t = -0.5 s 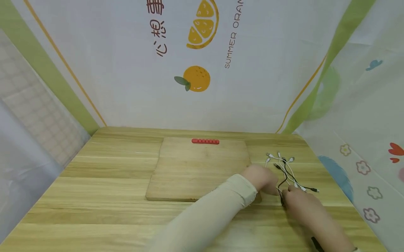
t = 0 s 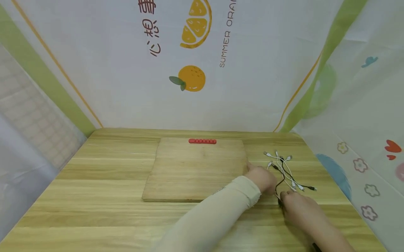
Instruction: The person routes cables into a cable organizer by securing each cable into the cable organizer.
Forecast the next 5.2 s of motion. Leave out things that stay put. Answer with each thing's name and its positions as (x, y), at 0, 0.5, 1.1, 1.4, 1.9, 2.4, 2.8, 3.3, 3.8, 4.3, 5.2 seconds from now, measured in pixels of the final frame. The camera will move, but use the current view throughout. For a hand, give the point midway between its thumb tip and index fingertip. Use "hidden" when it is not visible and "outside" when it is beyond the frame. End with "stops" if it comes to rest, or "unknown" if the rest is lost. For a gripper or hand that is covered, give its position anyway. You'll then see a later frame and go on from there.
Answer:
white USB cable: (276, 193) (278, 199) (268, 187) (260, 185) (243, 171) (234, 165) (225, 163) (224, 154) (221, 149) (219, 146) (220, 143)
right hand: (281, 205) (277, 206) (269, 204) (261, 204) (247, 196) (236, 193) (228, 191) (230, 186) (216, 178) (211, 170) (213, 170)

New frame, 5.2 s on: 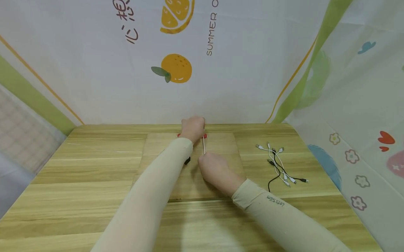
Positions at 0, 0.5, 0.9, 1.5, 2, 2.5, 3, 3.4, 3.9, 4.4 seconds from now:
left hand: (200, 133) (200, 133) (198, 128) (194, 132) (200, 132) (203, 131) (207, 133) (207, 143) (216, 157) (223, 163)
right hand: (203, 167) (202, 169) (202, 173) (202, 174) (202, 170) (204, 170) (221, 168) (248, 165) (270, 168) (274, 171)

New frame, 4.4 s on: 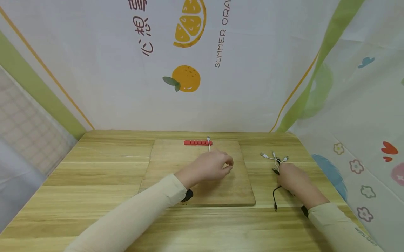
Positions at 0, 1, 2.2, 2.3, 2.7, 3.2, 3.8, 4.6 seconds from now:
black USB cable: (278, 187) (259, 176) (209, 153) (203, 149) (197, 149) (202, 151) (189, 147) (191, 149)
left hand: (229, 168) (242, 158) (198, 130) (195, 129) (194, 132) (202, 136) (187, 134) (190, 137)
right hand: (279, 178) (255, 160) (212, 166) (207, 166) (197, 169) (202, 169) (190, 168) (192, 172)

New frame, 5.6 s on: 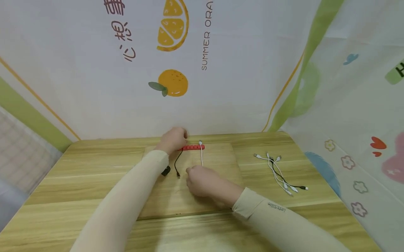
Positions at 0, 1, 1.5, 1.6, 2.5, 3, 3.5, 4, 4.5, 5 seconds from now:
white USB cable: (202, 158) (202, 163) (198, 165) (198, 165) (201, 157) (202, 154) (202, 152) (196, 152) (188, 154) (186, 153)
left hand: (184, 141) (196, 156) (195, 157) (197, 157) (200, 148) (200, 148) (205, 139) (196, 130) (188, 136) (184, 141)
right hand: (187, 180) (233, 174) (228, 177) (228, 177) (209, 171) (197, 162) (199, 172) (195, 176) (187, 173) (184, 168)

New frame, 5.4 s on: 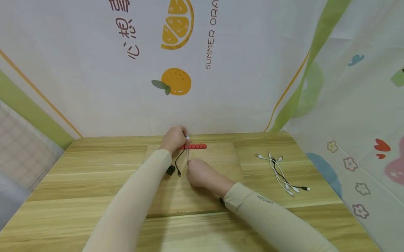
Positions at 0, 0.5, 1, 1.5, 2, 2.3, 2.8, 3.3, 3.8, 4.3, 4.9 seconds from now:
white USB cable: (188, 153) (188, 153) (188, 155) (188, 157) (188, 164) (188, 168) stops
left hand: (185, 141) (185, 142) (184, 138) (185, 141) (185, 144) (185, 153) (188, 175) (190, 181) (200, 175) (247, 168) (258, 163)
right hand: (186, 170) (187, 175) (189, 175) (186, 174) (188, 168) (191, 169) (202, 180) (213, 179) (228, 172) (264, 175) (289, 181)

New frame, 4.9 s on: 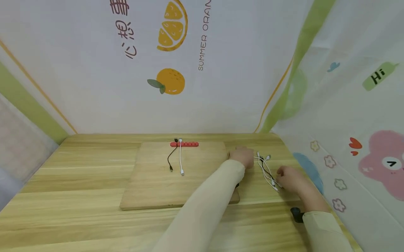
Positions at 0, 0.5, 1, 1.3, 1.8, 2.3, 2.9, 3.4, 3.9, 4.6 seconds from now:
white USB cable: (264, 163) (265, 164) (268, 161) (268, 149) (244, 139) (213, 142) (199, 141) (186, 148) stops
left hand: (247, 160) (248, 160) (257, 156) (258, 142) (230, 126) (202, 129) (191, 129) (181, 135) (182, 137) (181, 138)
right hand: (275, 177) (271, 177) (268, 170) (271, 165) (255, 162) (220, 160) (197, 163) (188, 172) (184, 175) (185, 175)

